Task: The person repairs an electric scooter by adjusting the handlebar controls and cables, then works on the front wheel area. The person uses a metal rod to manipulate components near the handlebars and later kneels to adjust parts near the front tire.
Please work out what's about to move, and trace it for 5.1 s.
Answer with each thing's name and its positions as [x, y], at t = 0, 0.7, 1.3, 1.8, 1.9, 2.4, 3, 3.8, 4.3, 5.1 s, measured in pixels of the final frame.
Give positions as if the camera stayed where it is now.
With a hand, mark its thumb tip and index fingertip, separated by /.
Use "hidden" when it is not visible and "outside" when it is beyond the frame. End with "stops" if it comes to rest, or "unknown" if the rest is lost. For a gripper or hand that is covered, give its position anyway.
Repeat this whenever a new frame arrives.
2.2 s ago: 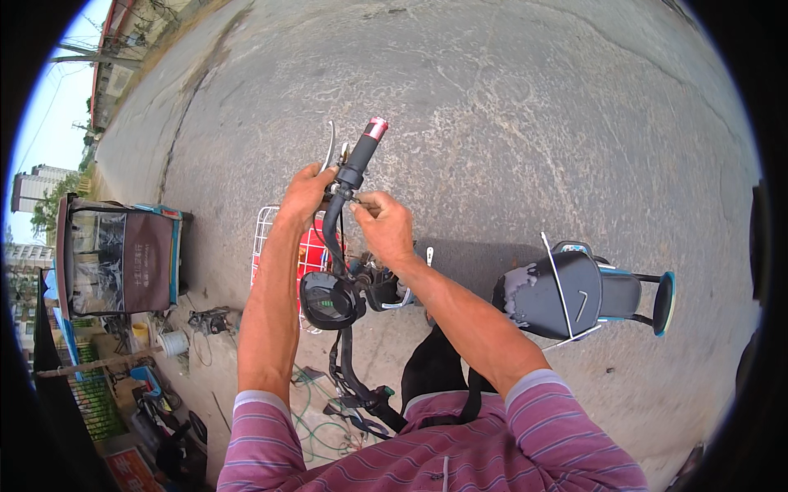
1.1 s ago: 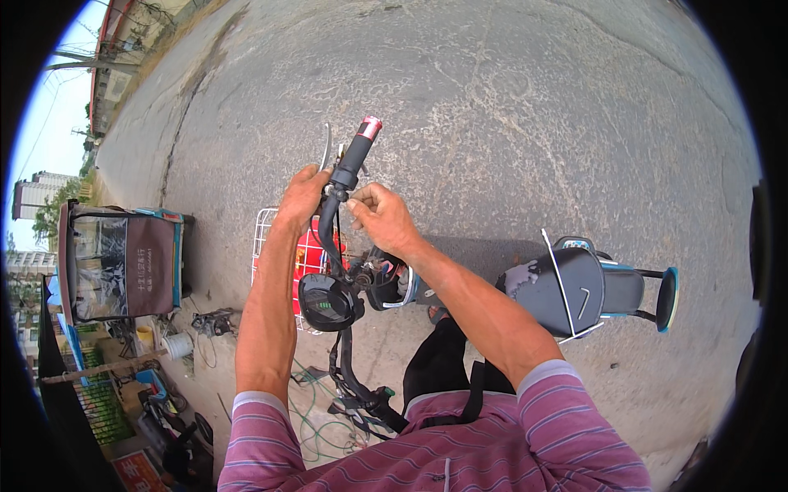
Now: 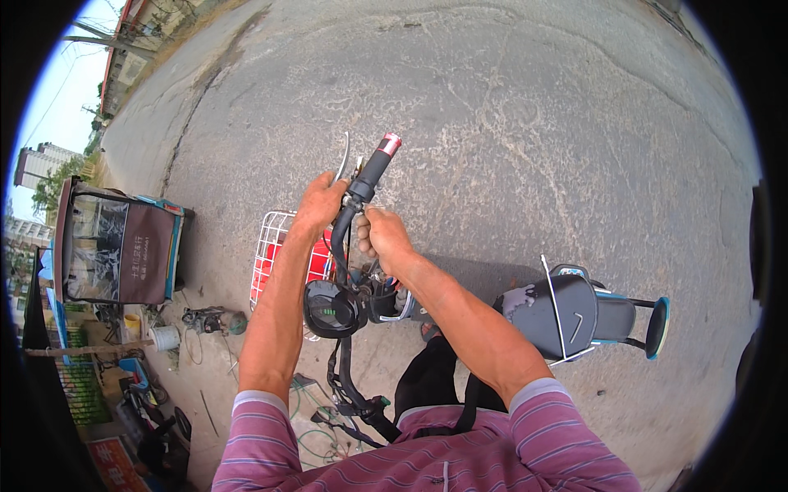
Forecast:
left hand: [344, 181]/[340, 189] [344, 180]/[333, 182] [349, 180]/[342, 182] [356, 179]/[351, 181] [356, 178]/[352, 181] [352, 177]/[347, 180] [331, 174]/[325, 177] [325, 175]/[318, 181] [327, 175]/[320, 178] [318, 180]/[312, 169]
right hand: [368, 206]/[359, 223] [371, 207]/[365, 219] [376, 207]/[368, 222] [387, 201]/[381, 213] [386, 202]/[381, 213] [379, 205]/[372, 217] [355, 205]/[358, 212] [354, 201]/[350, 211] [351, 202]/[340, 219] unknown

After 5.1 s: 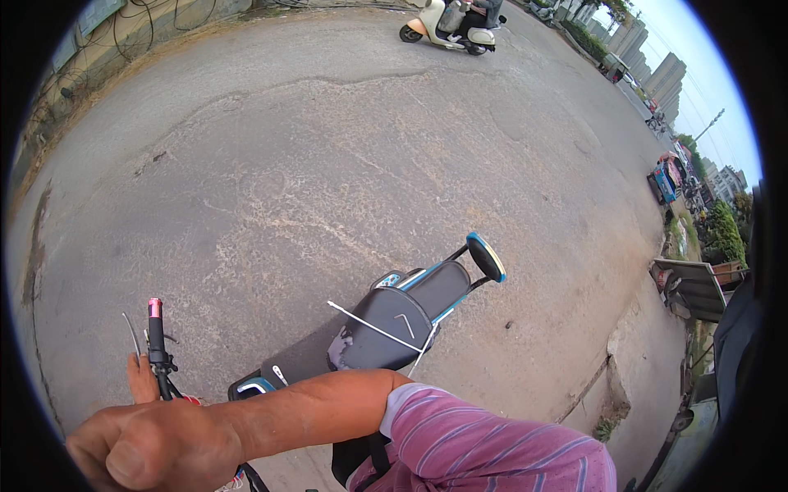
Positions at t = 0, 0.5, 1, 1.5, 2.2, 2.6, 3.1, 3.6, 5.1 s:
silver T-handle socket wrench: [378, 330] [378, 330] [378, 330] [378, 328] [383, 318] [381, 321] [385, 316] [385, 331] [229, 362]
left hand: [138, 364]/[131, 357] [133, 360]/[125, 356] [136, 359]/[133, 360] [143, 360]/[143, 366] [150, 352]/[151, 356] stops

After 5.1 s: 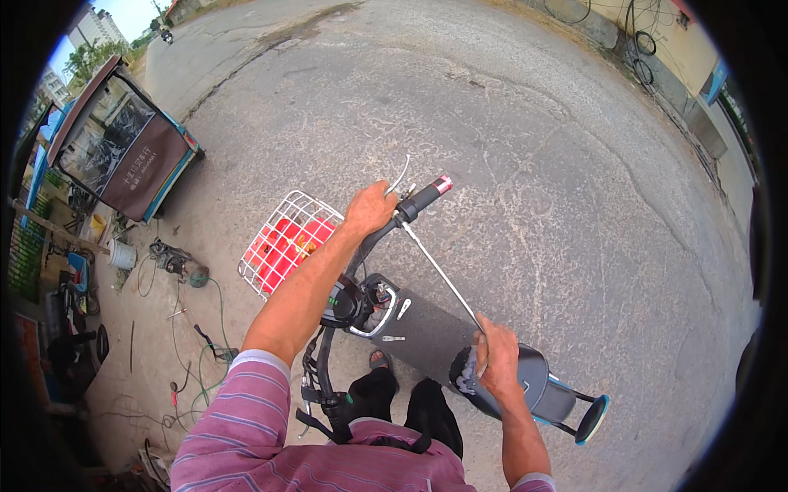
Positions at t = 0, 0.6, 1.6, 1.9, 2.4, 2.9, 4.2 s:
silver T-handle socket wrench: [445, 278] [454, 286] [463, 281] stops
right hand: [488, 336]/[483, 318] [520, 321]/[504, 322] [517, 319]/[504, 312] [513, 335]/[506, 315] [506, 329]/[498, 342] [506, 323]/[496, 335] [512, 328]/[519, 311]

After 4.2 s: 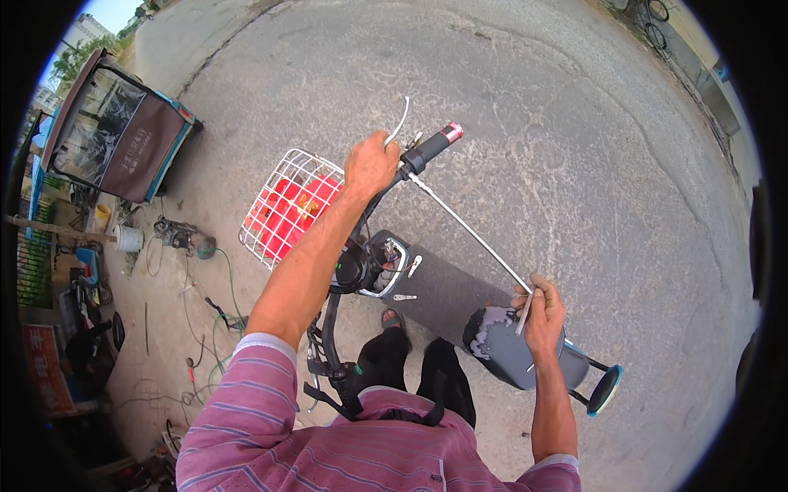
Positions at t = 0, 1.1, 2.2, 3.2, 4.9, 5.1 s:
right hand: [530, 292]/[537, 273] [527, 298]/[529, 282] [534, 285]/[518, 296] [527, 282]/[515, 288] [528, 281]/[514, 288] [523, 282]/[522, 274]

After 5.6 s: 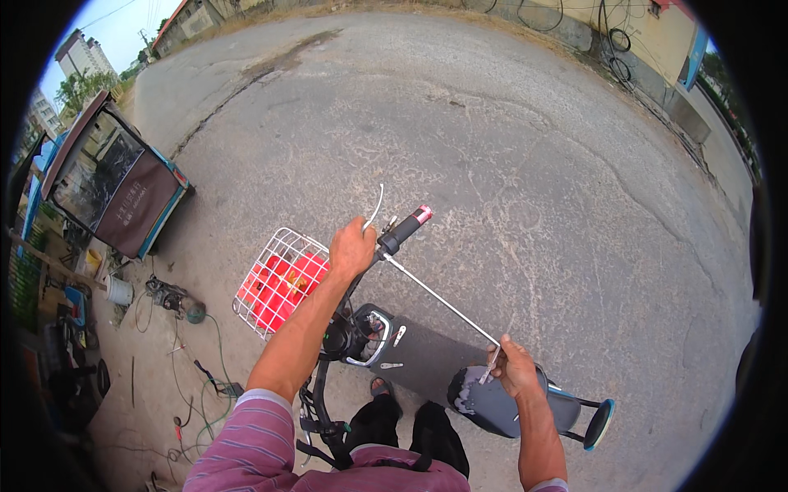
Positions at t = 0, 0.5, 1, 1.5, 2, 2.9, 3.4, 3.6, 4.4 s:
right hand: [505, 336]/[489, 348] [500, 350]/[498, 339] [502, 339]/[491, 347] [498, 353]/[493, 343] [497, 339]/[493, 340] stops

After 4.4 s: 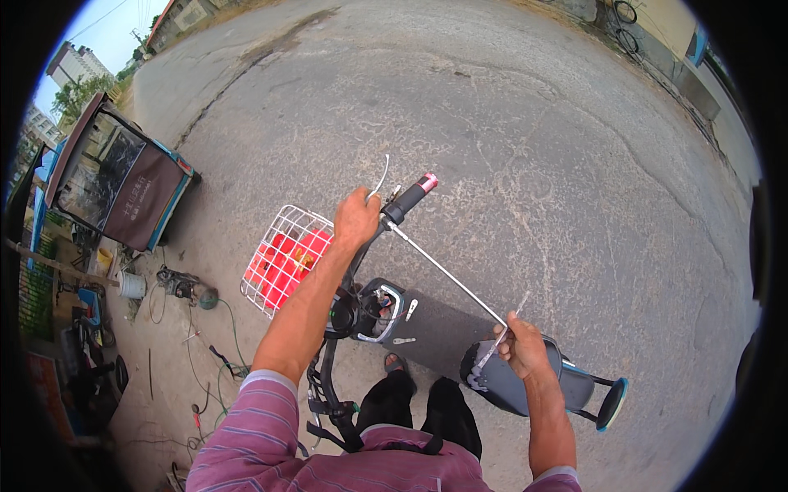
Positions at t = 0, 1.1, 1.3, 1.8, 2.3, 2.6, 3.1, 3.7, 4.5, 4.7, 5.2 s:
right hand: [513, 312]/[497, 329] [515, 310]/[496, 332] [515, 310]/[497, 328] [515, 330]/[519, 311] [503, 305]/[495, 312] [511, 303]/[516, 296] [508, 311]/[512, 298] [508, 330]/[511, 307] [521, 295]/[508, 301] [513, 299]/[505, 303] [513, 321]/[522, 301]

